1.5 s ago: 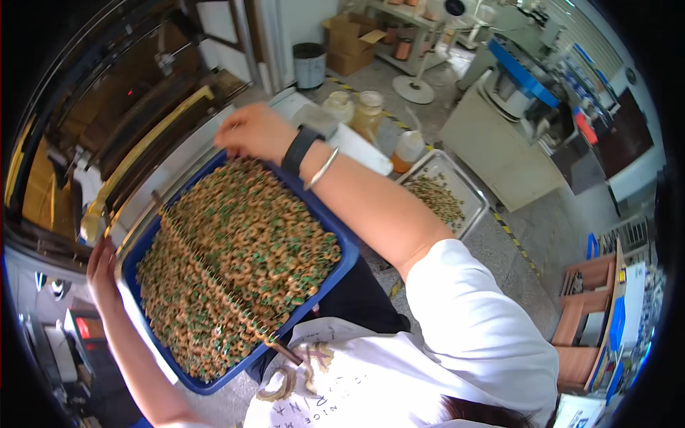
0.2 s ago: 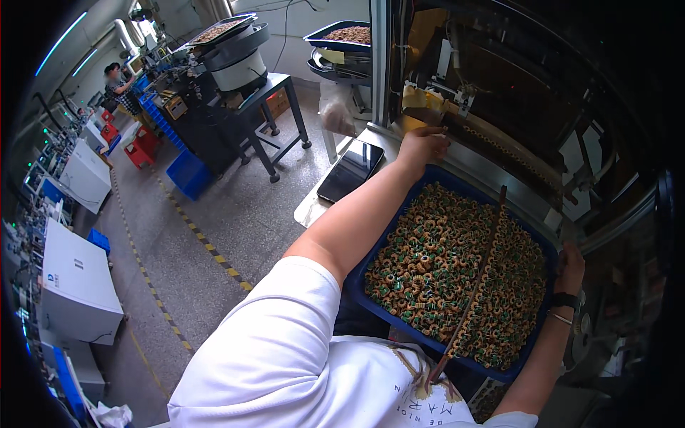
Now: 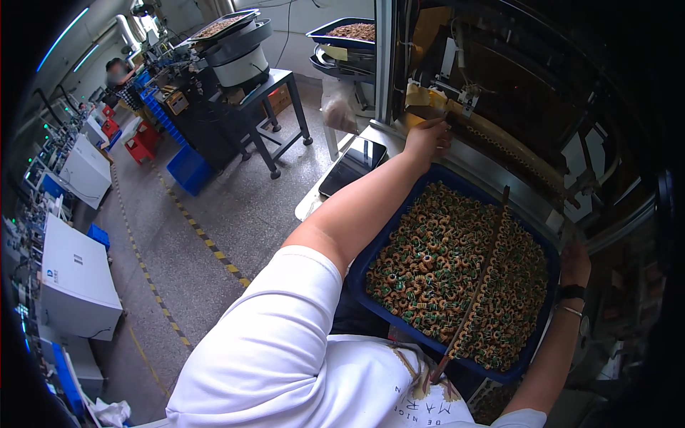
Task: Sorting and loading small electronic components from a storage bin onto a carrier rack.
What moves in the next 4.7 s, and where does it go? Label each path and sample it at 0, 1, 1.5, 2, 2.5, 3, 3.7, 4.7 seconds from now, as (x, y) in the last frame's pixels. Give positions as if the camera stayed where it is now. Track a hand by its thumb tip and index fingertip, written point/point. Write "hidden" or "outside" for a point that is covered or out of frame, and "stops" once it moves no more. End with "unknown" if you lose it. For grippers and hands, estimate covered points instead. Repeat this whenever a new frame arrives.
brown carrier rack strip: (481, 286) (481, 286) (481, 286) (448, 271) (453, 277) (484, 290) (511, 171) (509, 165)
orange carrier rack strip: (505, 152) (500, 155) (524, 287) (531, 327) stops
left hand: (444, 125)/(445, 123) (438, 107)/(438, 108) (491, 227)/(498, 196) (410, 371)/(410, 362) (417, 376)/(427, 364) (380, 335)/(397, 326) (440, 115)/(441, 113) (444, 114)/(441, 113)
right hand: (580, 238)/(576, 236) (575, 221)/(573, 223) (509, 411)/(496, 406) (482, 396)/(482, 391) (484, 407)/(486, 386) (599, 326)/(589, 310) (583, 221)/(579, 219) (577, 202)/(573, 202)

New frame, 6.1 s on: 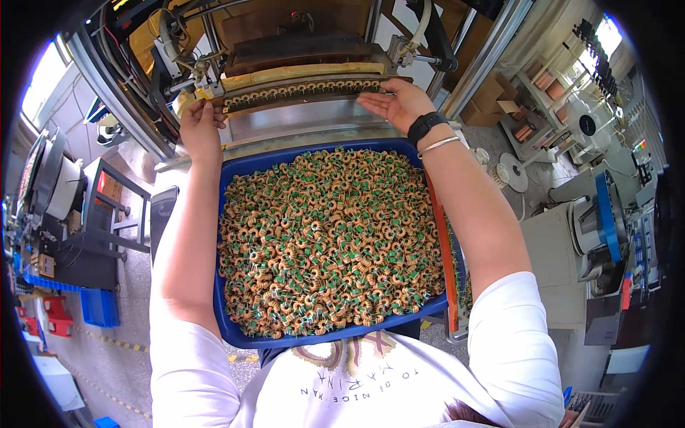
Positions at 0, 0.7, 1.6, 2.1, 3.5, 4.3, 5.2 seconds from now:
brown carrier rack strip: (305, 91) (301, 91) (324, 80) stops
orange carrier rack strip: (443, 235) (443, 235) (443, 235) (465, 242) (459, 300) (437, 308) (464, 287)
left hand: (206, 102)/(206, 100) (210, 103)/(208, 99) (288, 144)/(293, 132) (342, 190)/(367, 156) (413, 321)/(409, 325) (391, 322)/(388, 324) (434, 309)/(427, 310)
right hand: (383, 82)/(378, 84) (379, 77)/(373, 82) (488, 184)/(476, 187) (478, 319)/(471, 305) (469, 295)/(466, 300) (497, 292)/(492, 294) (466, 291)/(461, 292)

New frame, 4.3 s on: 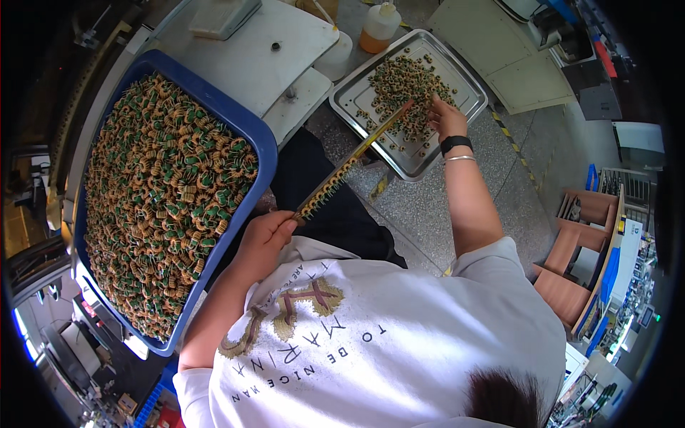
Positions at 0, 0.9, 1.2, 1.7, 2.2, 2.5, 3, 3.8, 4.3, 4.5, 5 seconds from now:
orange carrier rack strip: (351, 162) (371, 116) (359, 147) (228, 124) (134, 232) (150, 218) (160, 209) (153, 227) stops
left hand: (294, 221)/(300, 222) (336, 171)/(334, 175) (310, 215)/(313, 214) (262, 309)/(273, 283) (233, 310)/(235, 291) (238, 300)/(241, 294) (234, 297)/(248, 299) (100, 219)/(94, 212) (88, 187)/(88, 177) (85, 180)/(86, 170) (85, 181)/(81, 167)
right hand: (434, 95)/(430, 100) (374, 120)/(370, 124) (414, 89)/(411, 93) (439, 83)/(426, 95) (295, 3)/(282, 4) (152, 139)/(150, 131) (158, 151)/(146, 145) (123, 157)/(118, 154) (92, 160)/(93, 153) (96, 158)/(95, 151) (87, 175)/(84, 165)

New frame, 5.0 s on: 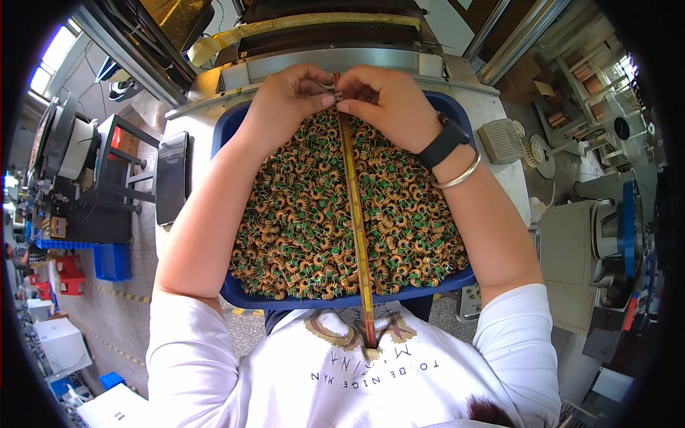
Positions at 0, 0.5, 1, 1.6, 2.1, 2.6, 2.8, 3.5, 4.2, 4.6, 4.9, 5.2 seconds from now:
left hand: (325, 98)/(332, 83) (325, 113)/(337, 97) (290, 122)/(292, 110) (294, 127)/(300, 113) (309, 126)/(332, 120) (328, 139)/(335, 127) (318, 126)/(330, 108) (323, 126)/(349, 101) (290, 134)/(300, 117) (280, 133)/(290, 113) (291, 120)/(301, 107) (317, 129)/(339, 121)
right hand: (344, 102)/(344, 89) (346, 110)/(347, 101) (391, 132)/(403, 130) (387, 125)/(390, 121) (347, 124)/(352, 121) (355, 126)/(356, 111) (354, 114)/(356, 105) (357, 134)/(360, 122) (428, 115)/(429, 107) (423, 134)/(428, 125) (406, 135)/(413, 129) (362, 137)/(361, 121)

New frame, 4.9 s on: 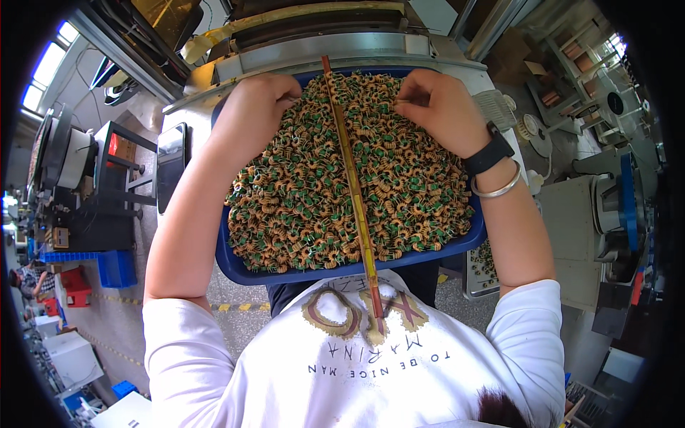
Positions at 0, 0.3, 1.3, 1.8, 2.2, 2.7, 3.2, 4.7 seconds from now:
left hand: (284, 103)/(292, 89) (310, 109)/(330, 98) (314, 102)/(321, 90) (321, 110)/(342, 80) (316, 106)/(326, 77) (273, 120)/(272, 108) (301, 120)/(315, 105) (316, 151)/(336, 139)
right hand: (396, 107)/(403, 102) (353, 112)/(352, 97) (350, 112)/(354, 99) (353, 129)/(357, 120) (362, 111)/(362, 97) (416, 92)/(421, 86) (360, 129)/(363, 120) (352, 145)/(357, 136)

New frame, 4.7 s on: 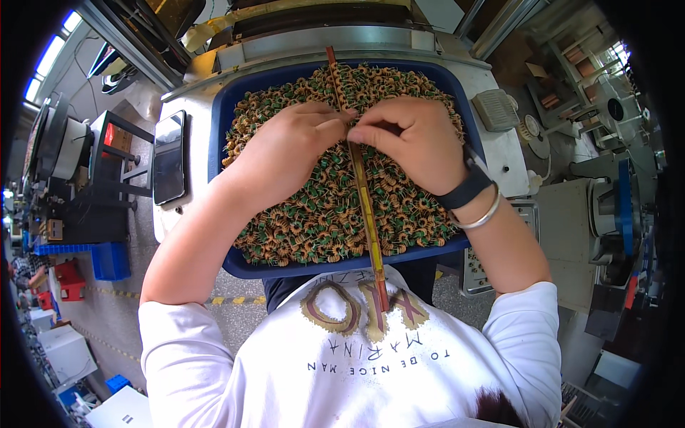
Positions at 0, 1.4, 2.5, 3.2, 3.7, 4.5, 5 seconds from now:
left hand: (321, 141)/(342, 129) (340, 144)/(349, 110) (285, 105)/(286, 99) (313, 159)/(337, 151) (325, 171)/(344, 153) (342, 181)/(360, 136) (294, 134)/(295, 105)
right hand: (359, 136)/(363, 127) (368, 151)/(372, 139) (449, 188)/(446, 178) (384, 172)/(383, 160) (366, 165)/(370, 154) (376, 189)/(378, 176) (414, 172)/(409, 153)

